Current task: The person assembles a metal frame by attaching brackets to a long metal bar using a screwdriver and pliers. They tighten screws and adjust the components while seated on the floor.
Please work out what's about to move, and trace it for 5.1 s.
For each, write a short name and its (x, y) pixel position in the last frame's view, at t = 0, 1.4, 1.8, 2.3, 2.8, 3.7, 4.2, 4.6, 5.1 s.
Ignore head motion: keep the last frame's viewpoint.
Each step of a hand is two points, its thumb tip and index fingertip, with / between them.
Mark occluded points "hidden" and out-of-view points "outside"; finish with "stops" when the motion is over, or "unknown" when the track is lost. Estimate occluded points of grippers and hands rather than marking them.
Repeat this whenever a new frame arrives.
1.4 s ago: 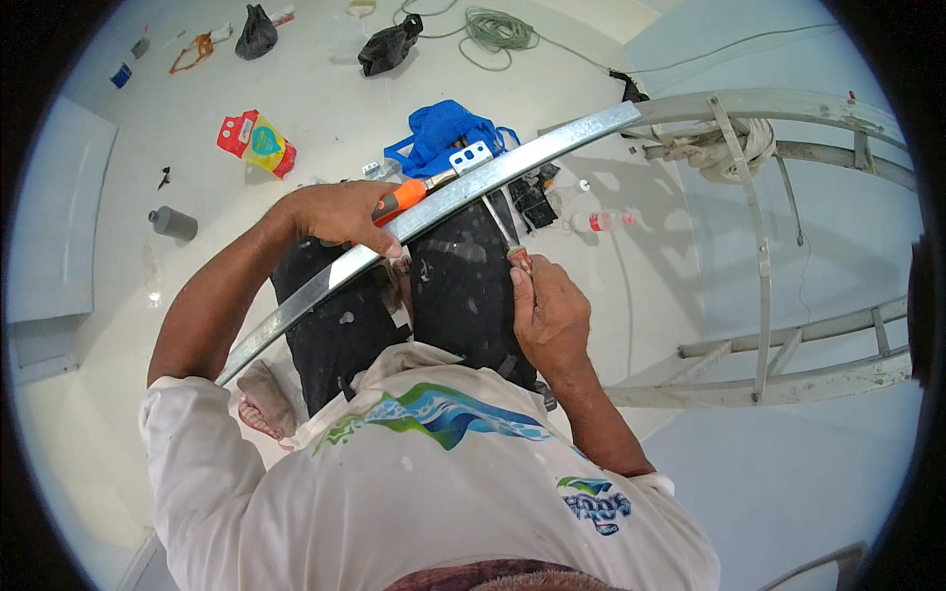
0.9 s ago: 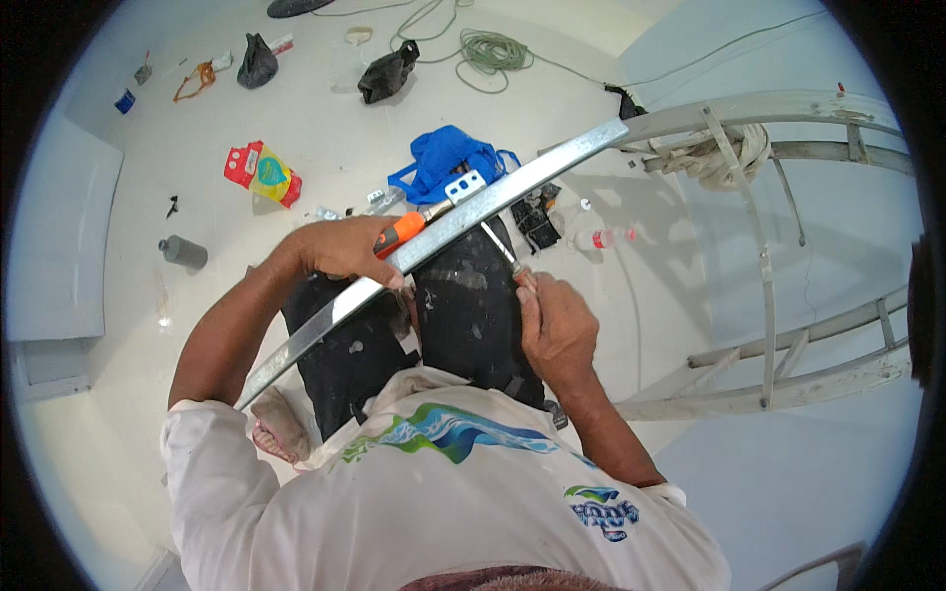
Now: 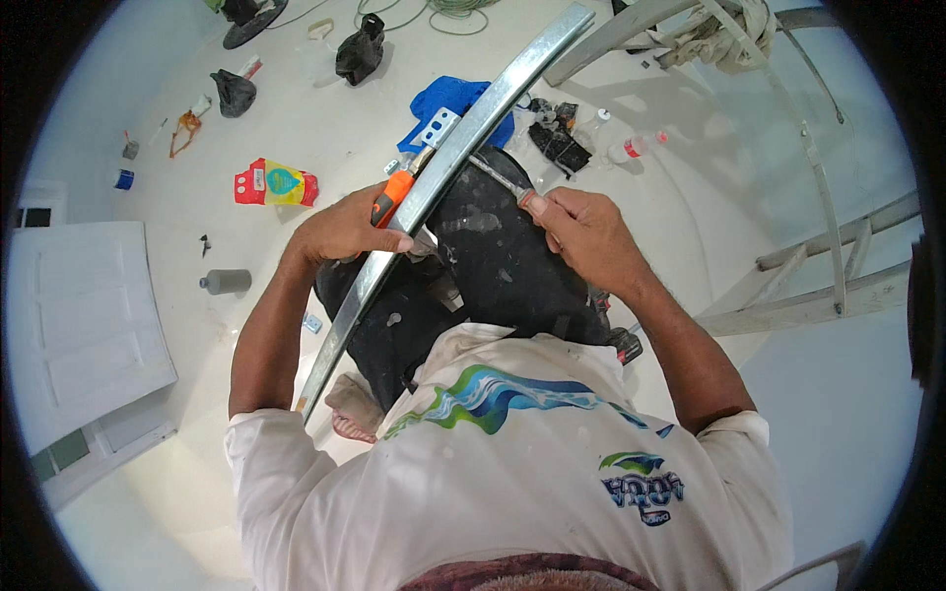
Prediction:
long galvanized metal bar: (392, 239) (369, 207) (348, 205) (405, 209) (444, 194) (444, 202) (439, 202) (434, 186) (412, 198)
orange-handled pliers: (398, 186) (361, 166) (334, 167) (367, 200) (378, 196) (399, 210) (400, 214) (389, 208) (367, 158)
red and white screwdriver: (528, 199) (570, 211) (566, 187) (565, 55) (593, 66) (591, 71) (587, 69) (585, 62) (573, 58)
left hand: (412, 252)/(399, 199) (371, 176)/(386, 177) (347, 179)/(353, 171) (371, 220)/(371, 177) (354, 224)/(362, 155) (362, 241)/(380, 167) (369, 230)/(396, 165) (372, 219)/(396, 162) (380, 180)/(378, 148)
right hand: (531, 200)/(548, 235) (593, 251)/(592, 213) (572, 224)/(585, 197) (499, 69)/(505, 71) (543, 98)/(536, 70) (557, 105)/(540, 81) (563, 99)/(539, 80) (534, 85)/(530, 69) (518, 75)/(520, 71)

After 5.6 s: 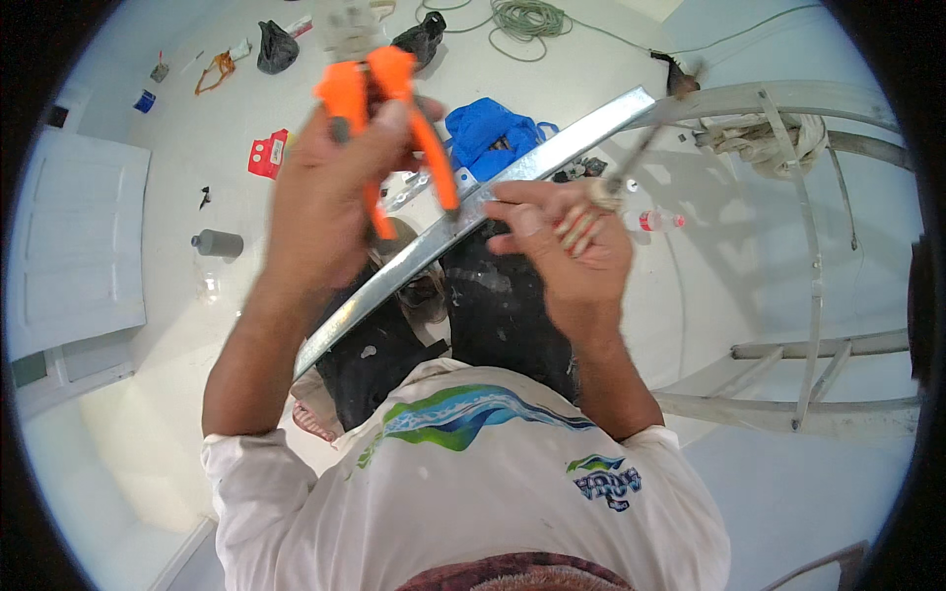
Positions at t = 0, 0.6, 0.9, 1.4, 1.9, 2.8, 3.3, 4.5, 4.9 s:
long galvanized metal bar: (418, 257) (406, 284) (406, 284) (439, 282) (439, 318) (429, 317) (426, 320) (414, 319) (414, 317)
orange-handled pliers: (368, 81) (505, 69) (494, 34) (442, 143) (462, 193) (429, 210) (444, 227) stops
red and white screwdriver: (599, 202) (667, 89) (668, 67) (701, 140) (702, 165) (703, 164) (706, 164) (697, 171) (699, 169)
left hand: (397, 103)/(411, 77) (491, 125)/(535, 46) (495, 63)/(494, 7) (408, 79)/(424, 89) (426, 117)/(455, 126) (384, 122)/(409, 131) (404, 141)/(437, 143) (443, 149)/(402, 135) (408, 133)/(406, 175)
right hand: (515, 212)/(528, 180) (567, 141)/(550, 119) (603, 71)/(614, 49) (670, 145)/(646, 107) (688, 202)/(686, 138) (685, 202)/(680, 140) (693, 203)/(677, 136) (679, 195)/(659, 133) (682, 190)/(659, 130)

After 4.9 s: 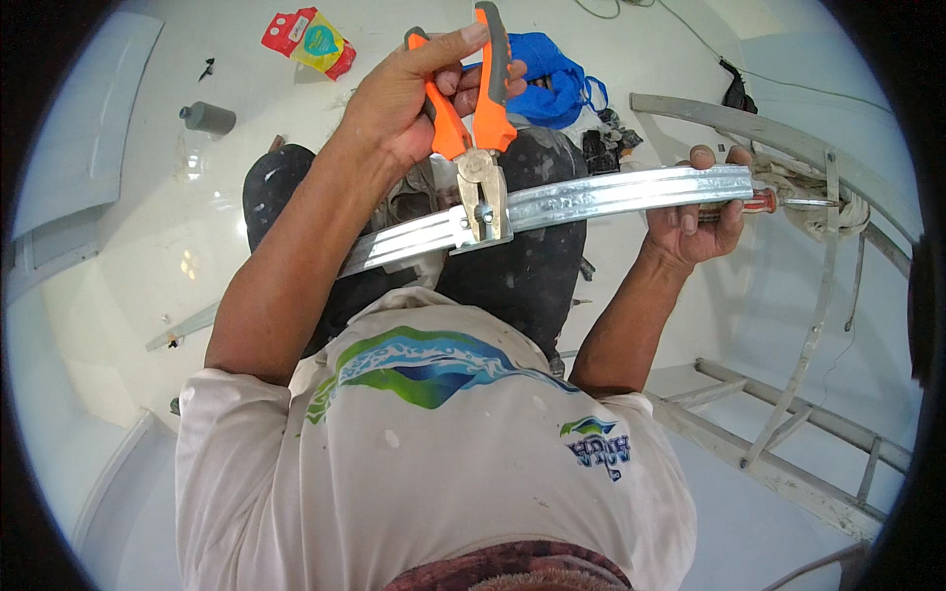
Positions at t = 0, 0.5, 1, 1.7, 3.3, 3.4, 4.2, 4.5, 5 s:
long galvanized metal bar: (411, 239) (415, 239) (409, 222) (414, 208) (423, 207) (423, 209) (403, 201) stops
orange-handled pliers: (473, 139) (463, 124) (464, 101) (477, 95) (489, 108) (487, 111) (490, 104) (477, 101) (463, 100)
red and white screwdriver: (763, 199) (762, 202) (758, 188) (750, 170) (745, 168) (746, 171) (532, 0) outside (510, 15)
left hand: (470, 31)/(451, 77) outside/(447, 15) outside outside (500, 50)/(468, 20) (496, 49)/(470, 19) (484, 33)/outside (444, 62)/outside (456, 36)/(493, 9)
right hand: (738, 209)/(739, 143) (743, 213)/(741, 145) (738, 187)/(728, 127) (729, 164)/(716, 115) (730, 168)/(717, 115) (730, 170)/(717, 116) (505, 51)/(538, 51) (465, 59)/(492, 58) (482, 60)/(509, 45)

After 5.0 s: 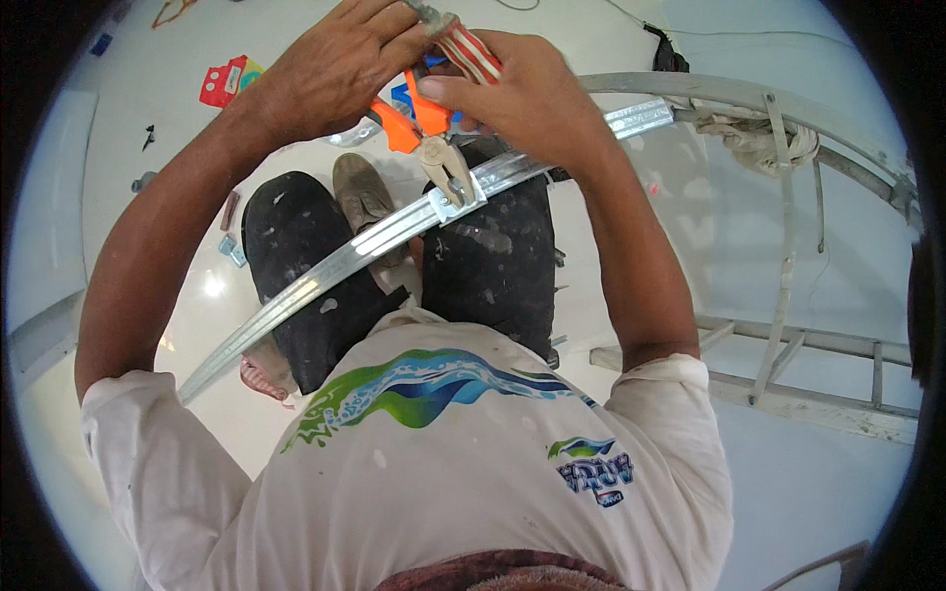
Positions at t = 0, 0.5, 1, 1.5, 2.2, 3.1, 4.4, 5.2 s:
long galvanized metal bar: (384, 236) (387, 237) (408, 232) (399, 233) (383, 181) (337, 159) (337, 158) (383, 194)
orange-handled pliers: (418, 126) (387, 100) (290, 232) (618, 254) (486, 271) hidden (512, 279) (512, 279)
red and white screwdriver: (451, 35) (683, 177) (663, 223) (672, 241) (505, 246) (541, 246) (511, 239) (485, 250)
left hand: (400, 64)/(432, 32) (336, 108)/(389, 60) (322, 277)/(350, 196) (447, 229)/(438, 189) (397, 135)/(402, 139) (367, 107)/(388, 136) (370, 110)/(385, 133) (416, 143)/(420, 139)
right hand: (432, 85)/(453, 64) (653, 155)/(639, 144) (588, 218)/(581, 203) (643, 236)/(629, 225) (496, 258)/(501, 262) (534, 289)/(553, 264) (499, 285)/(509, 268) (483, 291)/(509, 267)

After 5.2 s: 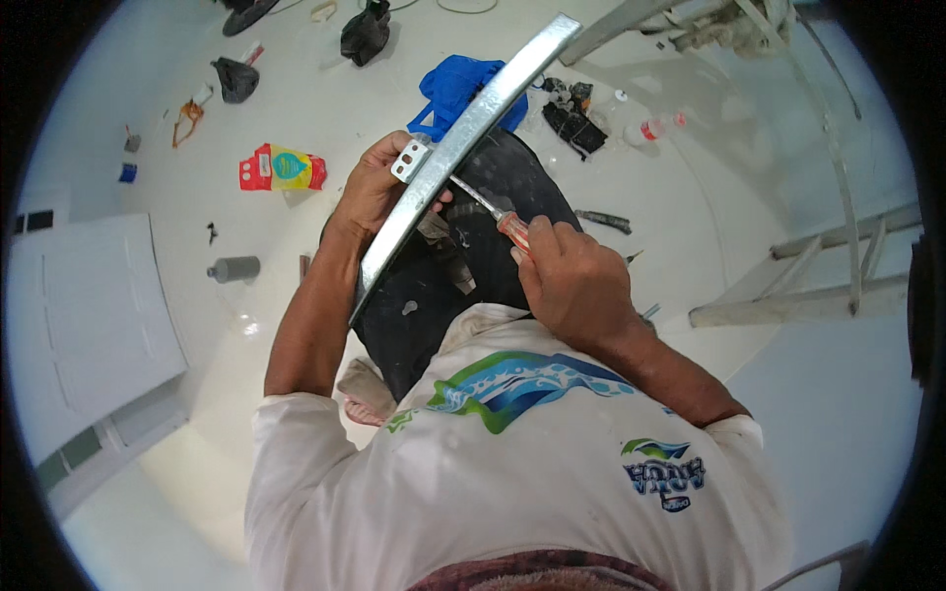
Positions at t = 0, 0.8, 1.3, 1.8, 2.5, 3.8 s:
long galvanized metal bar: (409, 208) (413, 204) (407, 208) (452, 241) (480, 256) (457, 287)
red and white screwdriver: (510, 225) (518, 216) (512, 217) (544, 267) (567, 270) (574, 250)
left hand: (417, 156)/(422, 153) (419, 154)/(419, 156) (416, 156)/(412, 157) (444, 205)/(443, 200) (488, 220)/(490, 209) (506, 215)/(507, 210)
right hand: (521, 263)/(539, 234) (530, 227)/(539, 242) (520, 228)/(534, 244) (553, 268)/(551, 275) (568, 267)/(568, 284) (568, 255)/(576, 260)

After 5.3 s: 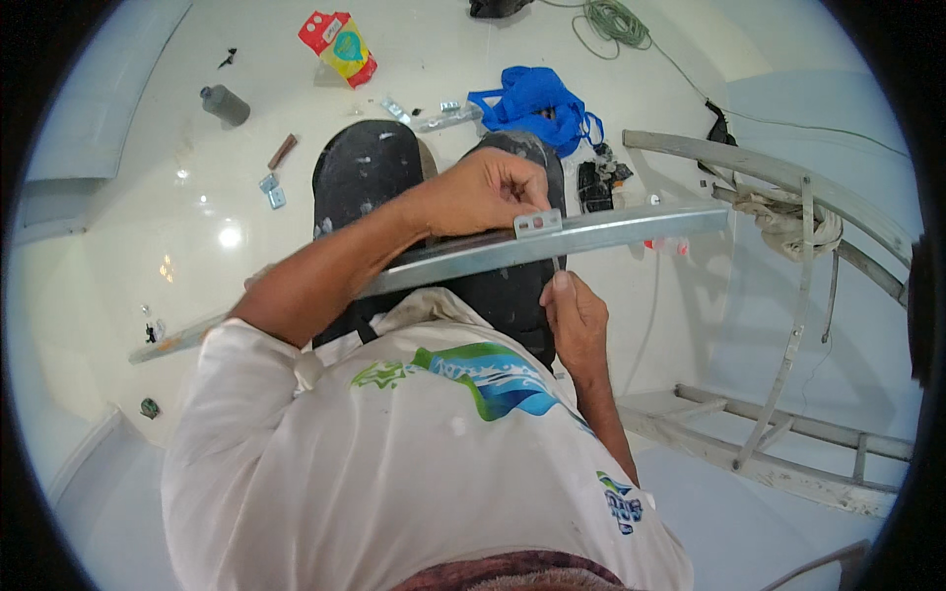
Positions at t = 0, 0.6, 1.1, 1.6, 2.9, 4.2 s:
long galvanized metal bar: (436, 263) (448, 251) (334, 219) (393, 129) (475, 192) (418, 178)
red and white screwdriver: (559, 276) (658, 233) (693, 146) (717, 108) (469, 118) (592, 262)
small metal angle bracket: (449, 106) (449, 106) (449, 106) (449, 106) (449, 106) (528, 246)
left hand: (542, 227)/(541, 223) (522, 191)/(531, 190) (239, 308)/(228, 284) (257, 230)/(233, 209) (366, 249)/(342, 191) (550, 301)/(552, 229)
right hand: (557, 277)/(549, 307) (677, 199)/(661, 181) (698, 114)/(680, 103) (720, 80)/(716, 81) (466, 124)/(468, 120) (572, 246)/(547, 233)

